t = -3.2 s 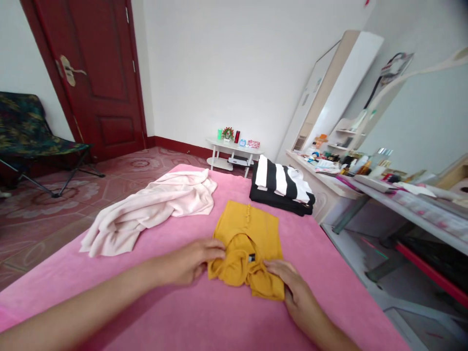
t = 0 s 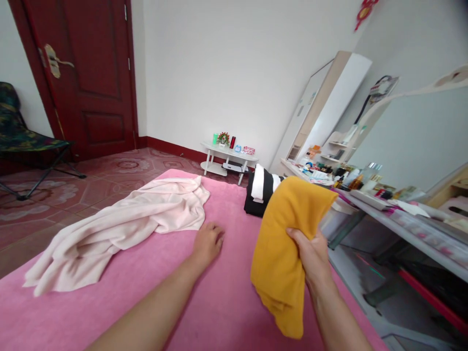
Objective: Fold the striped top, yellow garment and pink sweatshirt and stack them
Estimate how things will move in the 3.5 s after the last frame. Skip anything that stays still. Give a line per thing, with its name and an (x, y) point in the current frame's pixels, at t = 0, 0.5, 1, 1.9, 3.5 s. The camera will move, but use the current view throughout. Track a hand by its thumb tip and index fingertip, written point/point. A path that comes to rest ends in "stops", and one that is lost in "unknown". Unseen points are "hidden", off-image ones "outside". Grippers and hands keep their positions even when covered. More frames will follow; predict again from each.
yellow garment: (287, 249) (278, 182) stops
pale pink sweatshirt: (124, 226) (124, 226) (124, 226) (124, 226) (176, 250)
left hand: (223, 237)/(226, 233) (225, 240)/(230, 236) (225, 239)/(230, 236) (224, 239)/(230, 236) (279, 318)/(276, 316)
right hand: (293, 218)/(298, 209) (277, 191)/(271, 179) (281, 170)/(284, 166) (254, 182)/(258, 173) (244, 245)/(236, 239)

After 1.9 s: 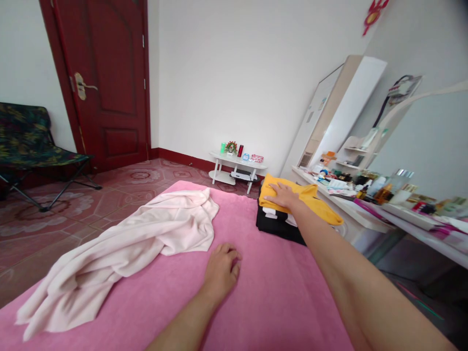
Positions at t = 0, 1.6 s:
pale pink sweatshirt: (132, 244) (182, 280)
left hand: (236, 265)/(242, 261) outside
right hand: (266, 196)/(271, 185) (261, 279)/(250, 268)

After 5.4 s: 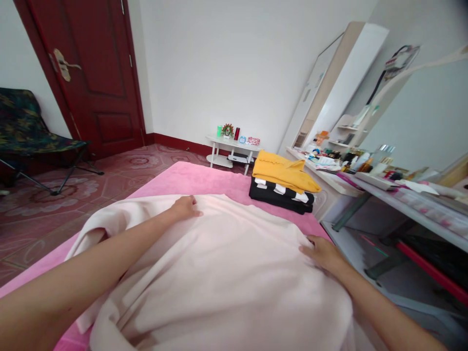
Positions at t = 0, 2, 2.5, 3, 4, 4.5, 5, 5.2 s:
pale pink sweatshirt: (223, 273) (231, 280) (229, 274) (224, 268) hidden (225, 251) (213, 263) (217, 263)

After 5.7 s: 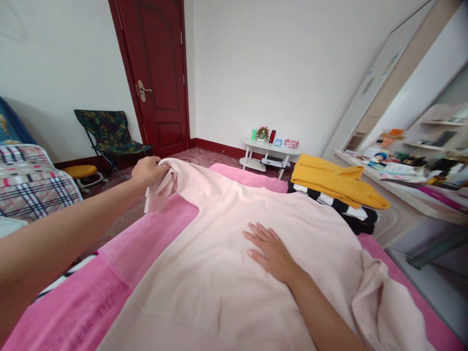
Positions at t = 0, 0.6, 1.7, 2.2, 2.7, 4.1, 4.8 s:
pale pink sweatshirt: (252, 268) (274, 280) (269, 274) (286, 277) (285, 263) (280, 252) (278, 242)
left hand: (169, 166)/(164, 168) (267, 247)/(285, 242) (186, 277)/(179, 280) (256, 335)/(257, 328) (262, 223)/(263, 210) (261, 226)/(258, 215) (273, 231)/(272, 233)
right hand: (253, 248)/(248, 229) (260, 248)/(255, 241) (265, 210)/(268, 202) (291, 214)/(288, 214) (293, 219)/(292, 215) (288, 204)/(287, 207) (282, 195)/(280, 191)

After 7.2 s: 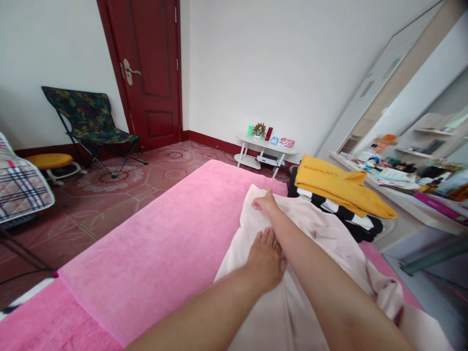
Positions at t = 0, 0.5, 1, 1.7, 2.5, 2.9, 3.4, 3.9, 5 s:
pale pink sweatshirt: (296, 268) (299, 267) (293, 306) (301, 301) (301, 301) (299, 296) (301, 295) (302, 321) (300, 323)
left hand: (287, 259)/(282, 237) (288, 259)/(286, 235) (258, 222)/(257, 213) (272, 241)/(284, 234) (274, 250)/(291, 246) (275, 251)/(291, 248) (275, 252)/(293, 249) (270, 223)/(272, 219) (249, 211)/(256, 218)
right hand: (254, 202)/(263, 189) (251, 190)/(255, 186) (264, 257)/(259, 249) (331, 242)/(337, 245) (393, 264)/(399, 262) (363, 243)/(363, 229) (419, 242)/(412, 239) (459, 197)/(417, 188) outside

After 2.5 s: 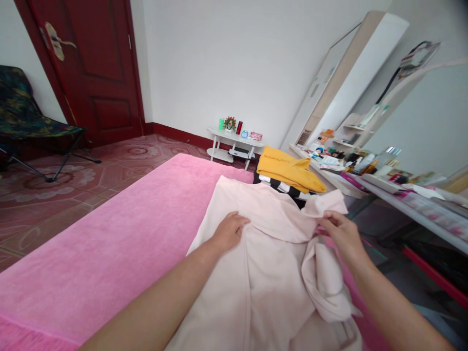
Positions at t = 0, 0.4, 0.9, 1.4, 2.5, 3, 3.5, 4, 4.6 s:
pale pink sweatshirt: (260, 263) (260, 261) (262, 260) (255, 274) (255, 277) (256, 257) stops
left hand: (238, 228)/(252, 223) (239, 229)/(252, 224) (239, 229)/(253, 224) (234, 206)/(236, 203) (215, 198)/(222, 203) (223, 195)/(217, 187) unknown
right hand: (317, 221)/(321, 219) (303, 211)/(303, 201) (333, 203)/(331, 203) (344, 168)/(325, 164) outside/(213, 340) outside (203, 306)/(191, 288) (205, 308)/(192, 285) (247, 272)/(237, 269)

